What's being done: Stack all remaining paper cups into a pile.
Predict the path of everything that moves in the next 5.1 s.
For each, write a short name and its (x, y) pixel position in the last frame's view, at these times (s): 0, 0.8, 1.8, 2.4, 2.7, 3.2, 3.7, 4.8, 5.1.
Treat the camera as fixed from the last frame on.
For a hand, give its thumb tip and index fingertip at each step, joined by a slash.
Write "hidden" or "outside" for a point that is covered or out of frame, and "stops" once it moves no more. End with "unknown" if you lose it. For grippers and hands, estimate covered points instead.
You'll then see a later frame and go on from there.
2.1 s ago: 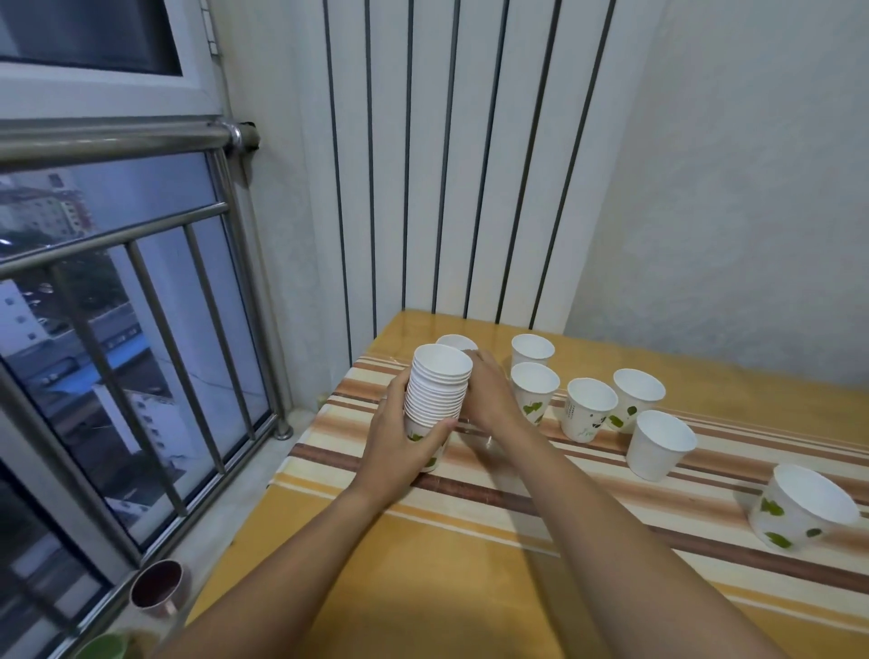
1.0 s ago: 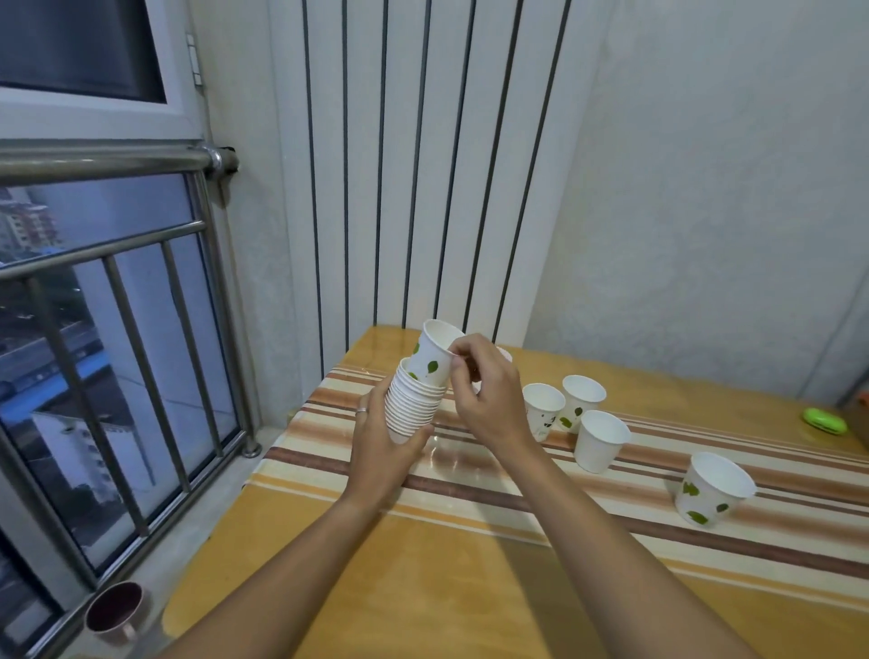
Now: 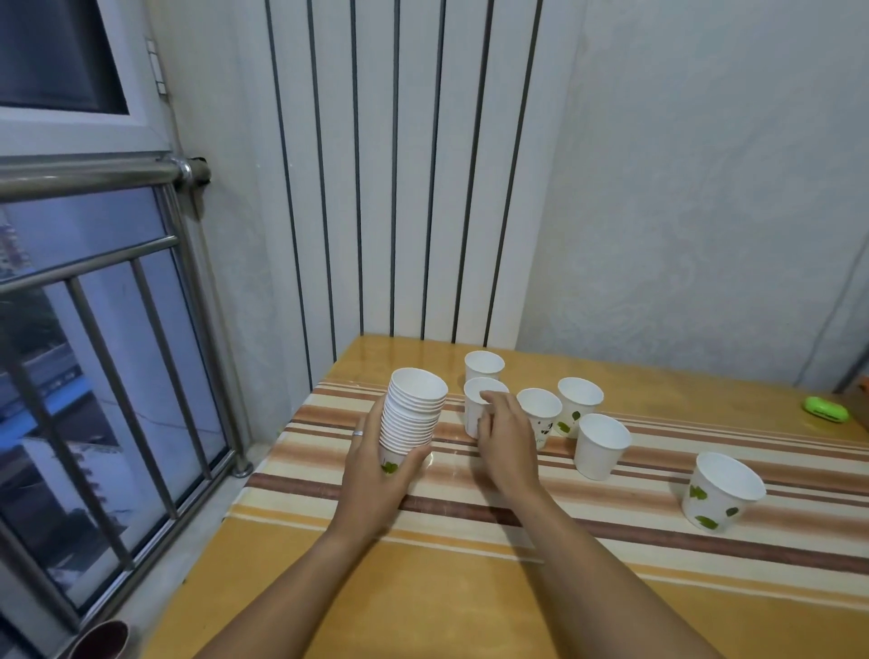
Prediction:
stack of paper cups: (409, 419) (413, 422) (451, 420) (427, 422) (429, 421) (430, 418) (453, 418) stops
leaf-print paper cup: (481, 405) (459, 350) (472, 397) hidden hidden hidden hidden hidden hidden
leaf-print paper cup: (539, 414) (539, 414) hidden (525, 409) (493, 354) (455, 366) (462, 384) hidden hidden
plain white paper cup: (600, 446) (600, 446) (600, 446) (600, 446) (600, 446) (600, 446) (600, 446) (533, 362) (493, 355)
left hand: (427, 444)/(394, 394) (429, 450)/(399, 394) (463, 455)/(432, 397) (444, 453)/(414, 403) (445, 452)/(415, 402) (452, 447)/(419, 399) (476, 448)/(446, 402) stops
right hand: (490, 413)/(484, 400) (495, 359)/(483, 354) (519, 399)/(503, 382) (531, 412)/(521, 412) (522, 364)/(514, 362) (475, 380)/(467, 378) (491, 401)/(476, 392) (543, 379)/(532, 375) (514, 364)/(504, 361)

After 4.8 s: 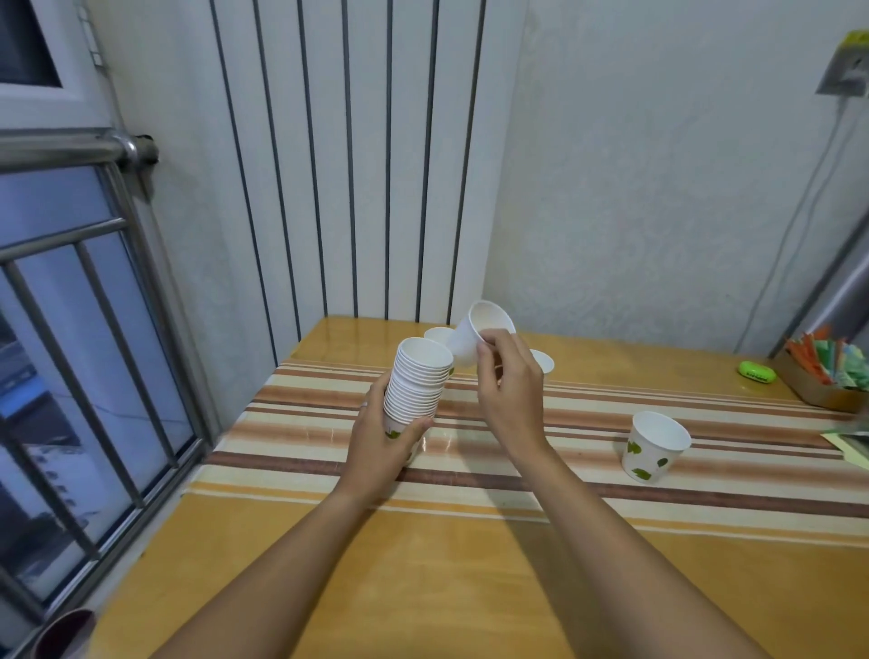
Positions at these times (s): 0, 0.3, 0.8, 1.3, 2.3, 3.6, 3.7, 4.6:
stack of paper cups: (415, 389) (411, 391) (400, 388) (413, 373) (398, 366) (410, 392) (408, 392) (452, 375)
plain white paper cup: (479, 332) (439, 325) (415, 338) (429, 335) hidden hidden hidden hidden
leaf-print paper cup: (439, 337) hidden hidden hidden (439, 339) (427, 322) (422, 338) (472, 338)
left hand: (431, 418)/(403, 372) (428, 418)/(401, 374) (423, 418)/(397, 375) (431, 403)/(407, 360) (412, 391)/(384, 350) (435, 420)/(404, 371) (435, 420)/(405, 370) (460, 409)/(437, 363)
right hand: (489, 347)/(479, 344) (460, 333)/(450, 330) (421, 356)/(412, 359) (431, 356)/(423, 349) (452, 352)/(452, 353) (433, 333)/(454, 311) (424, 353)/(446, 322) (518, 350)/(519, 339)

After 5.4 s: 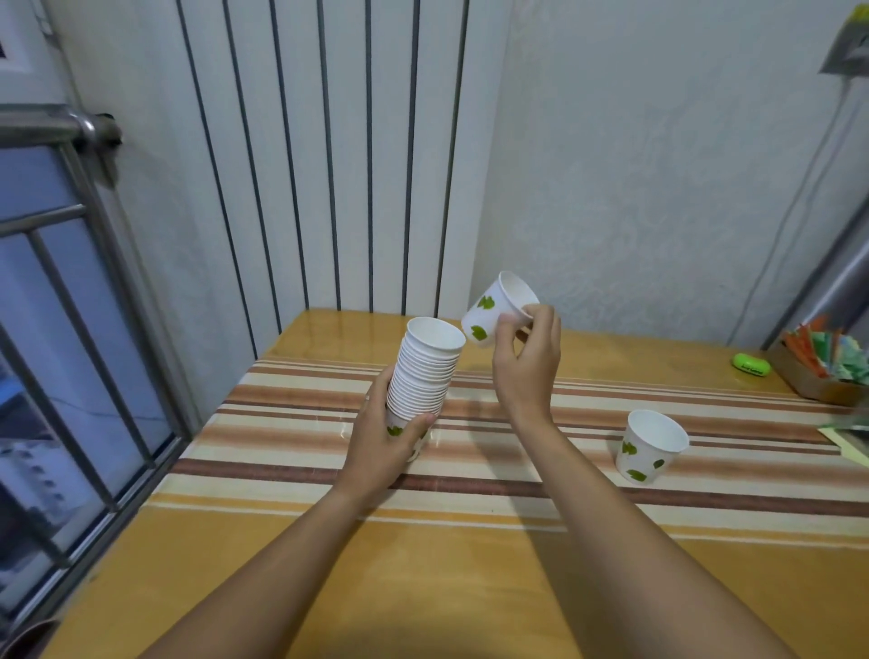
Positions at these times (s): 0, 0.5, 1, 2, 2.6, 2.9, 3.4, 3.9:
stack of paper cups: (422, 378) (413, 386) (395, 384) (486, 400) (476, 401) (467, 408) (458, 409) (432, 412)
leaf-print paper cup: (498, 310) (436, 312) (400, 344) hidden hidden hidden hidden hidden
leaf-print paper cup: (649, 447) (649, 447) (649, 447) (659, 434) (582, 324) (511, 337) (477, 364) (442, 369)
left hand: (436, 413)/(406, 364) (433, 419)/(407, 369) (419, 422)/(393, 374) (493, 446)/(471, 393) (483, 447)/(466, 401) (486, 452)/(466, 394) (480, 451)/(461, 388) (452, 464)/(430, 408)
right hand: (510, 317)/(515, 322) (439, 326)/(453, 302) (413, 355)/(412, 357) (610, 432)/(633, 410) (592, 327)/(611, 290) (510, 346)/(509, 308) (469, 387)/(460, 354) (418, 404)/(418, 362)

